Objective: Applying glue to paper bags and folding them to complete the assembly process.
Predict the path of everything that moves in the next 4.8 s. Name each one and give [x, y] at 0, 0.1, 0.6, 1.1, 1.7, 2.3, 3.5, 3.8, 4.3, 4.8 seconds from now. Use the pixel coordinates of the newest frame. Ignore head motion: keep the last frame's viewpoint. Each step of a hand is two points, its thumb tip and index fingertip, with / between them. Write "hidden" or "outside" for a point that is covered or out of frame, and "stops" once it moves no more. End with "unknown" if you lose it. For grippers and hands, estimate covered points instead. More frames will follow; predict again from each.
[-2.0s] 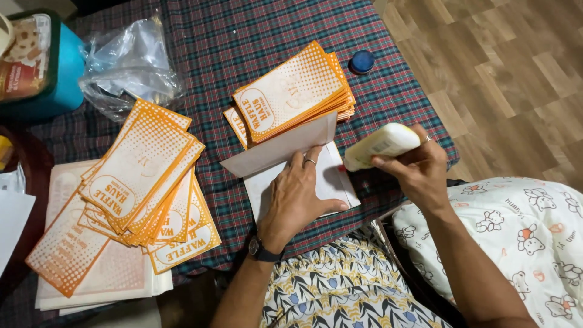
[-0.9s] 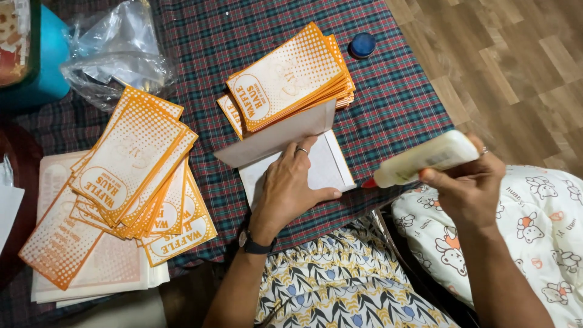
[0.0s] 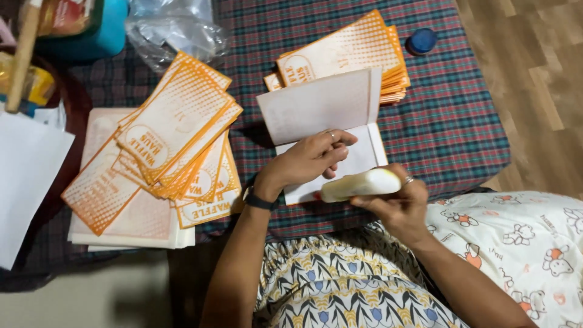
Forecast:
white glue bottle with red nozzle: [361, 185] [345, 189] [440, 132] [454, 131] [457, 126] stops
orange and white Waffle Haus paper bag: [326, 135] [326, 134] [329, 153] [336, 162] [334, 158] [334, 158] [335, 158] [334, 159] [332, 161] [334, 156]
left hand: [345, 150]/[354, 140] [345, 149]/[353, 140] [351, 163]/[354, 158] [339, 207]/[338, 203] [311, 203]/[311, 193] [312, 199]/[309, 191] [337, 172]/[351, 163] [359, 167]/[353, 154] [307, 166]/[280, 139] [371, 213]/[346, 147]
right hand: [351, 200]/[366, 179] [338, 204]/[350, 181] [436, 143]/[439, 130] [462, 121]/[477, 111] [386, 189]/[380, 177] [386, 188]/[379, 178] [389, 178]/[370, 125] [384, 178]/[367, 124] [385, 181]/[370, 126] [374, 88]/[349, 58]

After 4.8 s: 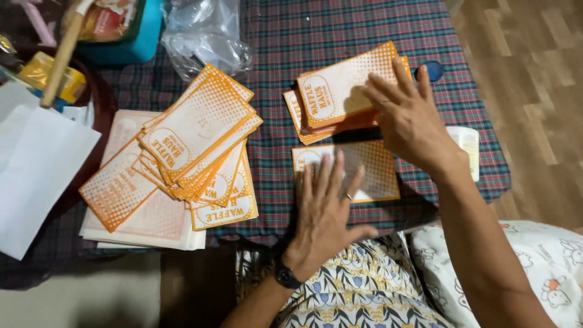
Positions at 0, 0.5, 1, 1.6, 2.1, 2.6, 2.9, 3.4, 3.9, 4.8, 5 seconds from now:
white glue bottle with red nozzle: [465, 151] [465, 151] [465, 151] [465, 151] [465, 151] [465, 151] [465, 151] [465, 151] [468, 158] [441, 142] [441, 144]
orange and white Waffle Haus paper bag: [346, 173] [212, 137] [182, 127] stops
orange and white Waffle Haus paper bag: [351, 84] [358, 151] [349, 180] [347, 180] [350, 175] [343, 174] [341, 177] [342, 175] [343, 170] [346, 172] [342, 165]
left hand: [378, 230]/[359, 165] [200, 140]/[198, 123] [341, 213]/[335, 184] [373, 229]/[362, 202] [369, 199]/[358, 203] [365, 182]/[384, 166] [385, 197]/[380, 167] [385, 220]/[381, 167] [389, 207]/[375, 154] [396, 211]/[371, 158] [393, 216]/[371, 158]
right hand: [387, 113]/[366, 85] [381, 179]/[371, 172] [413, 195]/[397, 177] [408, 193]/[385, 176] [424, 190]/[404, 178] [401, 201]/[396, 196] [398, 208]/[394, 209] [400, 210]/[402, 191] [456, 162]/[465, 145] [421, 153]/[451, 139] [420, 156]/[449, 141]

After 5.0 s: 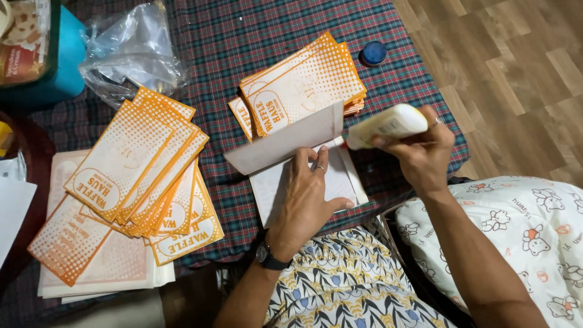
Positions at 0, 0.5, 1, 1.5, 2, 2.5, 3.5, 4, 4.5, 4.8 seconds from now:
white glue bottle with red nozzle: [386, 127] [416, 178] [421, 173] [368, 187] [296, 214] [411, 137] stops
orange and white Waffle Haus paper bag: [297, 164] [299, 165] [298, 163] [295, 157] [294, 151] [300, 170] [304, 176] stops
left hand: [354, 207]/[324, 152] [354, 215]/[325, 149] [348, 199]/[326, 150] [320, 188]/[327, 160] [302, 155]/[316, 161] [338, 195]/[327, 181] [291, 216]/[287, 214] [291, 217]/[286, 214] stops
right hand: [372, 141]/[397, 121] [410, 194]/[423, 169] [411, 189]/[433, 167] [360, 204]/[377, 180] [291, 230]/[300, 204] [415, 128]/[423, 124] [355, 201]/[349, 191] [356, 201]/[349, 193] [355, 200]/[348, 194] [352, 199]/[346, 192]

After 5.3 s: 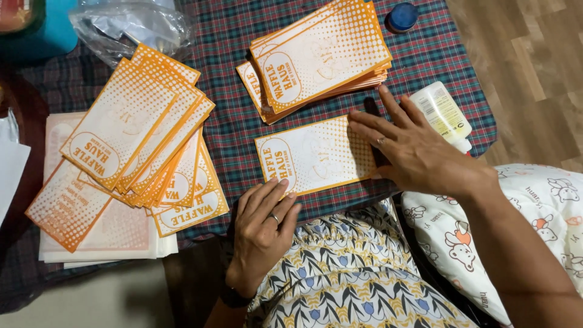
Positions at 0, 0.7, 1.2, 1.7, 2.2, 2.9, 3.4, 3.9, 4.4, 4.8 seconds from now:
white glue bottle with red nozzle: [442, 115] [442, 115] [442, 115] [442, 115] [442, 115] [442, 115] [437, 120] [425, 123] [418, 104] [430, 139]
orange and white Waffle Haus paper bag: [314, 156] [314, 156] [312, 157] [216, 155] [132, 111] stops
orange and white Waffle Haus paper bag: [323, 57] [323, 57] [317, 51] [328, 100] [323, 157] [319, 155] [319, 151] [313, 140] stops
left hand: [301, 203]/[295, 195] [276, 167]/[268, 145] [285, 175]/[270, 142] [150, 173]/[177, 146] [263, 176]/[262, 157] [368, 214]/[357, 201] [348, 159]/[327, 162] [360, 176]/[338, 118] stops
right hand: [373, 176]/[348, 123] [372, 171]/[339, 120] [354, 117]/[351, 97] [353, 126]/[342, 123] [397, 161]/[381, 143] [379, 159]/[351, 141] [430, 125]/[450, 97] [420, 140]/[441, 132] [410, 120]/[438, 99] [424, 154]/[450, 144]

